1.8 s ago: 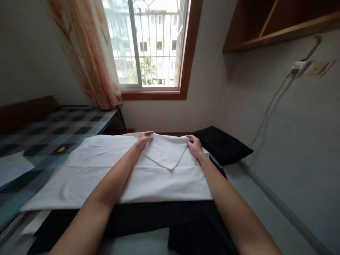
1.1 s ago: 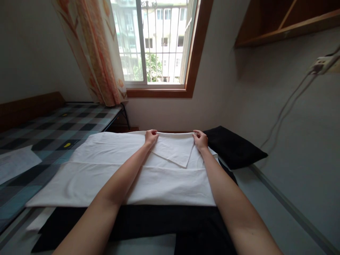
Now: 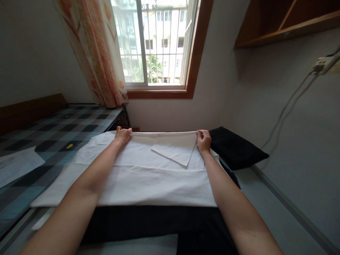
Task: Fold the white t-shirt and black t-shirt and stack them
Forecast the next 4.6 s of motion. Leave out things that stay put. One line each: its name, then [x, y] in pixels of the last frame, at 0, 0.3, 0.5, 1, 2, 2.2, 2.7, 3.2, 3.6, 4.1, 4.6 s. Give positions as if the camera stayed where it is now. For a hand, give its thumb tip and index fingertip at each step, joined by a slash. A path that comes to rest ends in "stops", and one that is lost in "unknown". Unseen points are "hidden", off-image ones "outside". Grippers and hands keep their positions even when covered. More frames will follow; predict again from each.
white t-shirt: [139, 167] [139, 168] [139, 167] [139, 168] [139, 166] [139, 168] [139, 167] [143, 172] stops
left hand: [129, 136]/[131, 135] [117, 135]/[118, 137] [111, 131]/[114, 131] [98, 138]/[100, 138] [82, 127]/[80, 123] [80, 124]/[81, 122] [74, 131]/[79, 129] [71, 162]/[78, 158] [67, 158]/[72, 155] [73, 162]/[80, 157] [64, 164]/[72, 158]
right hand: [198, 132]/[196, 132] [197, 132]/[196, 132] [197, 133]/[195, 132] [195, 137]/[192, 135] [193, 139]/[192, 137] [194, 136]/[193, 135] [195, 135]/[193, 135] [203, 160]/[202, 160] [207, 165]/[207, 165] [210, 161]/[209, 162] [213, 167]/[212, 167]

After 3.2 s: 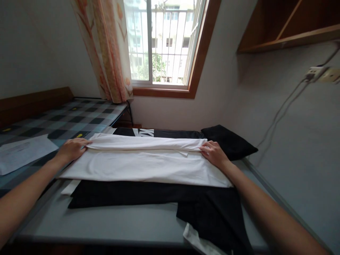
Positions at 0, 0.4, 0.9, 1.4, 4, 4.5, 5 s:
left hand: [86, 147]/[91, 144] [83, 143]/[86, 141] [90, 145]/[94, 143] [82, 147]/[88, 143] [97, 138]/[95, 137] [97, 128]/[92, 129] [93, 136]/[89, 136]
right hand: [201, 151]/[200, 151] [205, 155]/[204, 156] [207, 152]/[207, 153] [209, 156]/[208, 157] [177, 150]/[175, 149] stops

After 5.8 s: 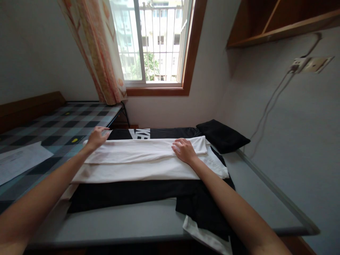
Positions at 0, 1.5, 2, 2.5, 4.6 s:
white t-shirt: [145, 159] hidden [145, 158] [151, 159] [153, 158]
right hand: [173, 146]/[172, 145] [221, 129]/[211, 132] [214, 138]/[209, 139] [205, 143]/[204, 144] [182, 141]/[180, 138]

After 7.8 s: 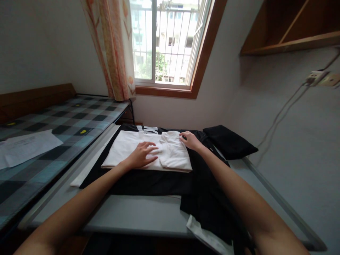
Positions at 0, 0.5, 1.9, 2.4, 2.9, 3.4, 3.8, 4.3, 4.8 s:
left hand: [156, 157]/[159, 150] [167, 163]/[169, 163] [132, 165]/[136, 162] [147, 165]/[149, 160] [151, 164]/[153, 165] [155, 164]/[151, 166] [149, 151]/[147, 147] [146, 154]/[144, 156] [146, 147]/[142, 150]
right hand: [180, 138]/[178, 136] [170, 132]/[171, 132] [139, 139]/[144, 140] [154, 135]/[156, 135] [157, 129]/[158, 129] [168, 127]/[169, 127] [174, 140]/[177, 145] [173, 143]/[176, 143] [171, 144]/[173, 142]

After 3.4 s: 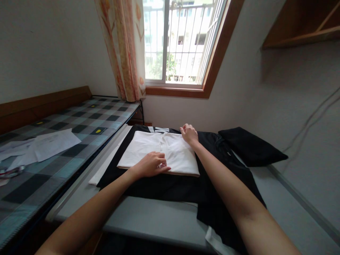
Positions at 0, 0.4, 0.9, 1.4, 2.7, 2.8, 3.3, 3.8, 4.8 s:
white t-shirt: [158, 152] [158, 151] [159, 152] [159, 151] [176, 149] [169, 152] stops
left hand: [168, 167]/[164, 169] [161, 153]/[160, 149] [158, 156]/[156, 157] [159, 149]/[154, 152] [161, 145]/[164, 144] [153, 137]/[162, 141] [157, 153]/[159, 138] [159, 151]/[160, 142] [155, 146]/[152, 141]
right hand: [181, 128]/[182, 129] [188, 142]/[190, 148] [186, 145]/[189, 146] [184, 147]/[186, 144] [184, 128]/[186, 124] [166, 131]/[167, 126] [173, 149]/[176, 141] [170, 150]/[171, 141] [182, 144]/[179, 139]

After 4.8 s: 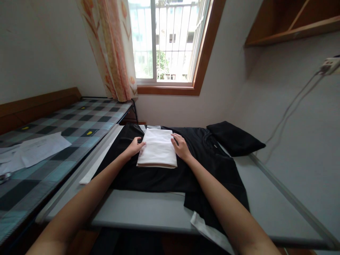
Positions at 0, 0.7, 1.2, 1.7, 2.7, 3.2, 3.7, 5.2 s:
white t-shirt: [158, 147] [158, 147] [163, 114] [164, 137] stops
left hand: [145, 143]/[143, 139] [151, 140]/[149, 137] [162, 121]/[167, 116] [158, 152]/[161, 146] [154, 145]/[157, 139] [149, 143]/[150, 138] [150, 144]/[152, 139] [171, 149]/[174, 148]
right hand: [171, 139]/[169, 135] [183, 135]/[185, 129] [190, 133]/[194, 127] [177, 142]/[176, 139] [165, 147]/[164, 140] [172, 146]/[171, 140] [172, 146]/[171, 141] [185, 137]/[182, 138]

